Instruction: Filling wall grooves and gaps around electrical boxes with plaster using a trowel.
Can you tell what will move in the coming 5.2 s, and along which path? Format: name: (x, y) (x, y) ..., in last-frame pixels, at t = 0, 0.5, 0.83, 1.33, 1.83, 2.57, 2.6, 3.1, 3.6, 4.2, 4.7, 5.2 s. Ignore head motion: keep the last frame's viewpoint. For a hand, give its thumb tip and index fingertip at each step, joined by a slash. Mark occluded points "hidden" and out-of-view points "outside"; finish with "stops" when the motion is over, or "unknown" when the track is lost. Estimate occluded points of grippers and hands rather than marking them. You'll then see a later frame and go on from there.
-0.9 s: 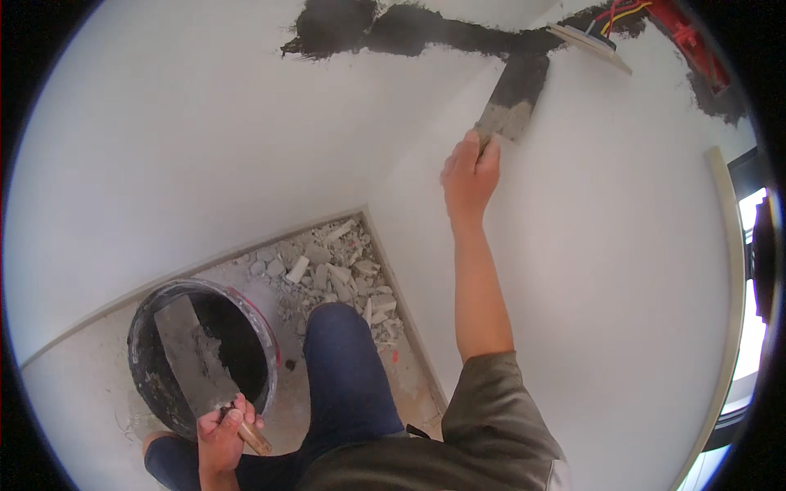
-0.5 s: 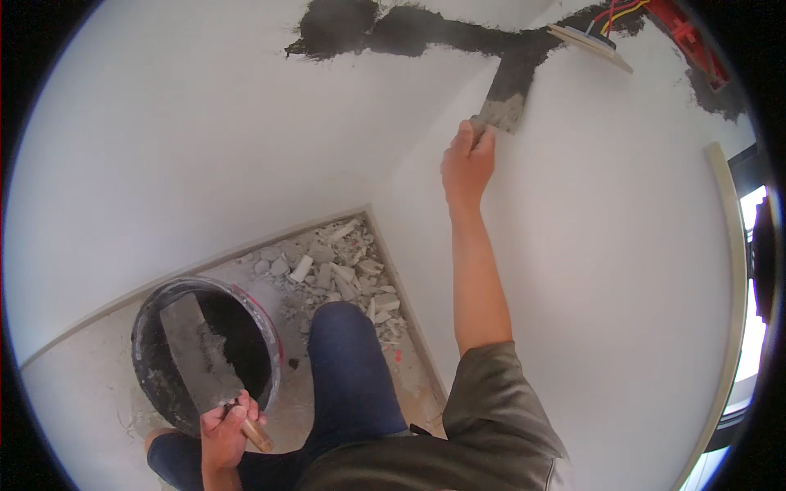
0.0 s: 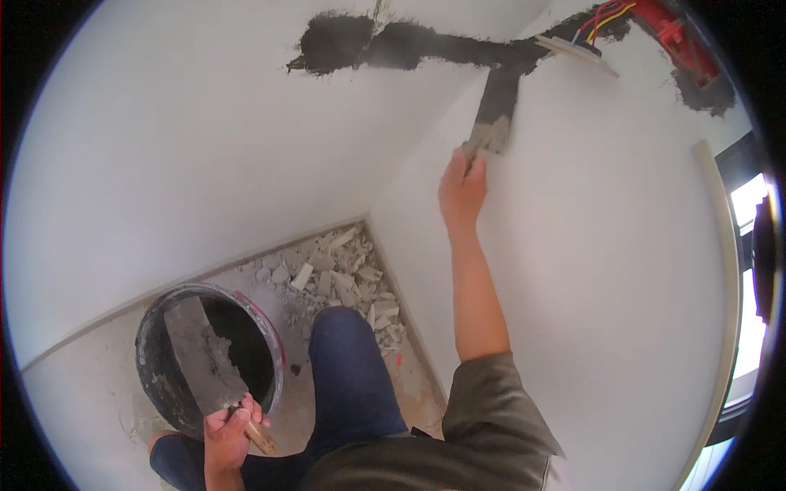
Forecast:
narrow trowel with wooden handle: (493, 123) (455, 192) (498, 179) (538, 138) (545, 211) (535, 170) (533, 161) (530, 147) (471, 355) (320, 389) (219, 397) (248, 401)
wide trowel with wooden handle: (206, 362) (207, 370) (187, 392) (175, 425) (157, 407) (81, 405) (87, 408) (161, 456) (128, 426) (151, 401) (182, 396) (188, 397)
left hand: (245, 405)/(253, 402) (228, 416)/(235, 418) (214, 444)/(222, 449) outside (188, 489)/outside (113, 489)/outside outside outside outside (152, 455)/(151, 456) (196, 414)/(193, 410) (194, 410)/(193, 412)
right hand: (463, 149)/(470, 150) (440, 239)/(446, 232) (474, 237)/(483, 231) (523, 163)/(531, 162) (531, 260)/(538, 256) (525, 237)/(536, 229) (524, 216)/(535, 211) (520, 149)/(530, 152) (463, 401)/(470, 398) (317, 468)/(339, 449) (241, 447)/(247, 427) (231, 432)/(243, 419)

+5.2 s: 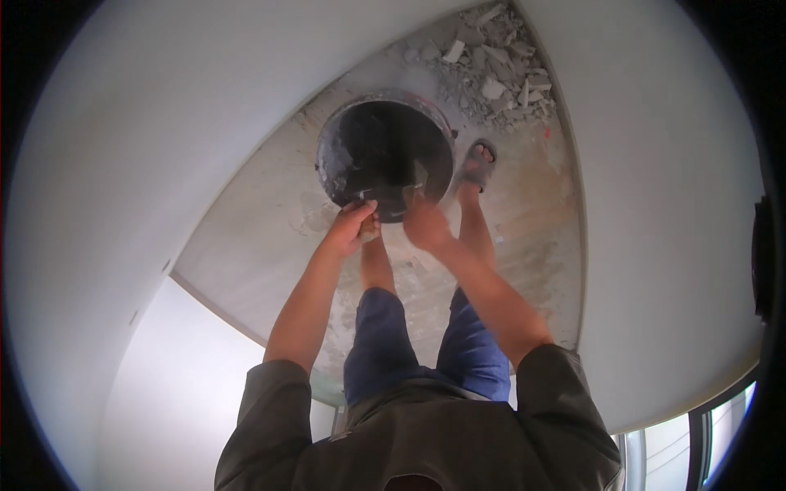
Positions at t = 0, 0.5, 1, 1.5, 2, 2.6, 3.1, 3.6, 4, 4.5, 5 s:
narrow trowel with wooden handle: (415, 182) (387, 171) (404, 175) (407, 196) (416, 210) (449, 167) (447, 151) (485, 195) (433, 196) (378, 206) (393, 238)
wide trowel with wooden handle: (365, 194) (357, 177) (387, 172) (380, 189) (374, 213) (368, 205) (376, 210) (381, 205) (369, 202) (358, 200) (373, 228)
left hand: (372, 204)/(370, 205) (377, 187)/(382, 184) (391, 185)/(396, 184) (402, 235)/(391, 215) (392, 267)/(381, 237) (387, 255)/(380, 233) (395, 260)/(398, 250) (388, 250)/(382, 231) (379, 234)/(379, 228) (367, 231)/(376, 225) (376, 278)/(377, 262)
right hand: (403, 212)/(411, 197) (378, 205)/(392, 188) (490, 179)/(489, 179) (416, 241)/(415, 240) (416, 276)/(415, 265) (446, 191)/(444, 193) (441, 175)/(434, 179) (468, 236)/(470, 224) (418, 246)/(432, 223) (471, 173)/(456, 172) (467, 171)/(458, 178)

